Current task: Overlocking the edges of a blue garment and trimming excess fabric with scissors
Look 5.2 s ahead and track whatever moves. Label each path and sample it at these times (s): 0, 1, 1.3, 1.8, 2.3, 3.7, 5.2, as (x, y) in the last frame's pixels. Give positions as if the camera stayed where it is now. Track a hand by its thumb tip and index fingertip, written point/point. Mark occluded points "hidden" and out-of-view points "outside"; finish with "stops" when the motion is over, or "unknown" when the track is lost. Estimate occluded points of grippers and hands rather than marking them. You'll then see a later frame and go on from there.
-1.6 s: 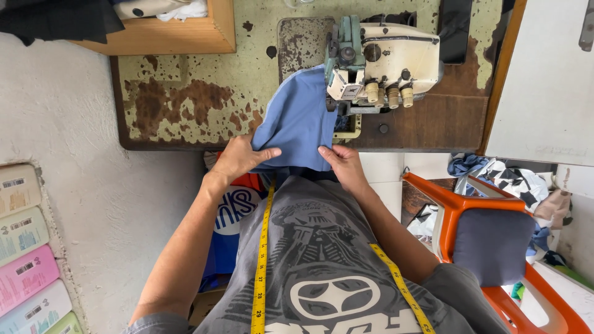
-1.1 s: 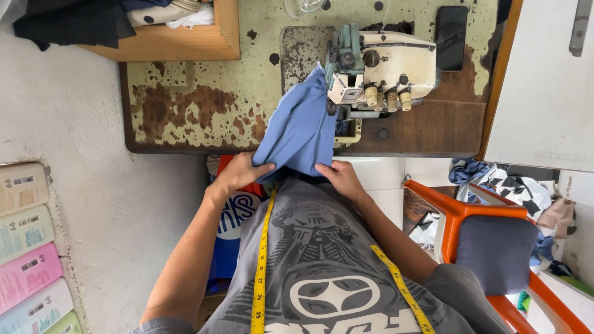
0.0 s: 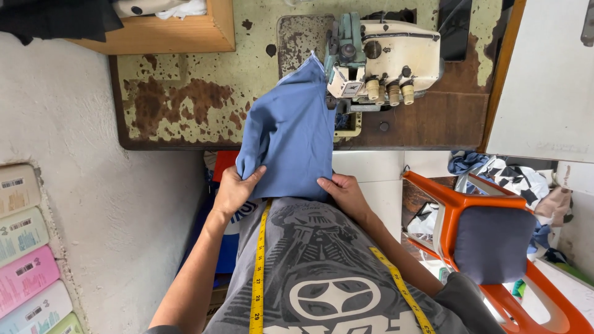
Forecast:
blue garment: (290, 135) (291, 125) (291, 128) (290, 130) (291, 121) (285, 97) (289, 120)
left hand: (264, 170)/(252, 186) (263, 158)/(248, 176) (263, 163)/(251, 180) (261, 164)/(252, 180) (264, 153)/(252, 170) (261, 110)/(245, 136) (268, 164)/(261, 172)
right hand: (324, 181)/(323, 191) (314, 172)/(317, 182) (317, 176)/(318, 184) (318, 180)/(317, 188) (319, 168)/(319, 177) (325, 147)/(325, 156) (324, 149)/(326, 153)

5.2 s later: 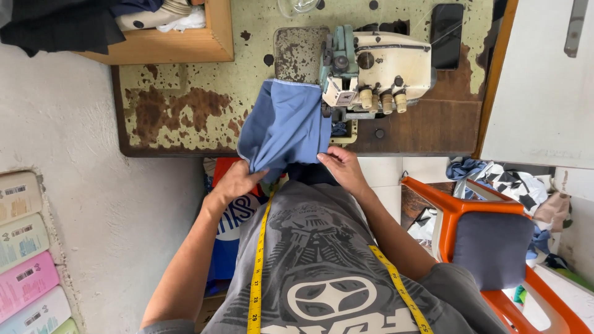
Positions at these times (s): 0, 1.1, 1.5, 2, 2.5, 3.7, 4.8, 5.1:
blue garment: (286, 128) (293, 133) (296, 136) (296, 128) (297, 117) (296, 108) stops
left hand: (266, 171)/(258, 179) (304, 181)/(283, 185) (304, 170)/(298, 173) (317, 166)/(300, 167) (313, 152)/(293, 163) (323, 124)/(300, 131) (323, 123)/(299, 129) (317, 106)/(294, 111)
right hand: (320, 156)/(322, 160) (320, 167)/(322, 169) (323, 166)/(323, 171) (325, 157)/(325, 163) (329, 140)/(326, 146) (335, 127)/(336, 143) (333, 135)/(333, 140) (330, 137)/(332, 141)

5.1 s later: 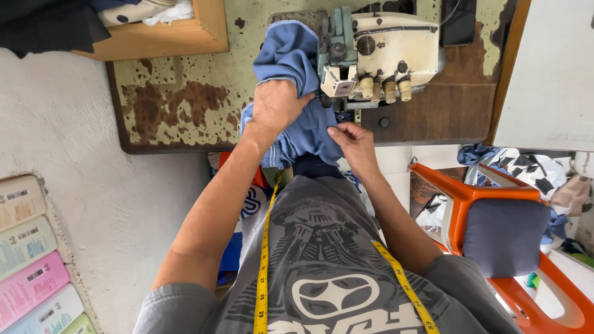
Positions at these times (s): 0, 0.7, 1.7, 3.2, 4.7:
blue garment: (293, 97) (278, 115) (257, 94) (254, 86) (251, 79)
left hand: (313, 96)/(289, 102) (262, 132)/(255, 112) (312, 117)/(302, 88) (311, 131)/(316, 119) (319, 111)/(313, 75)
right hand: (329, 128)/(331, 132) (329, 149)/(329, 158) (323, 146)/(342, 160) (315, 166)/(314, 173) (325, 129)/(322, 132)

